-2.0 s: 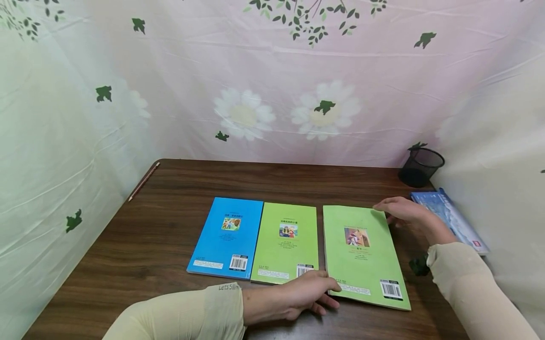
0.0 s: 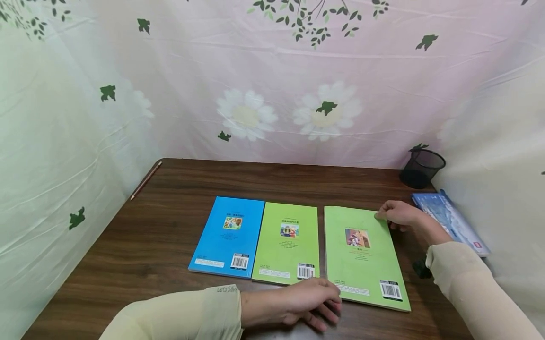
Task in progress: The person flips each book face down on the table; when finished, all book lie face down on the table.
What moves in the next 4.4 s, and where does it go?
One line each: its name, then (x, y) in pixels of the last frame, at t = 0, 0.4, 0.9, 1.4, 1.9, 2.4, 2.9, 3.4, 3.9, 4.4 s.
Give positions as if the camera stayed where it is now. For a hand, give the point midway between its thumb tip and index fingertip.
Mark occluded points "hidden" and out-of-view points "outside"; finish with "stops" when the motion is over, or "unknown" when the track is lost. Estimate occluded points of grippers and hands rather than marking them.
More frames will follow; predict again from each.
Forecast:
left hand: (349, 303) (351, 319) (352, 324) stops

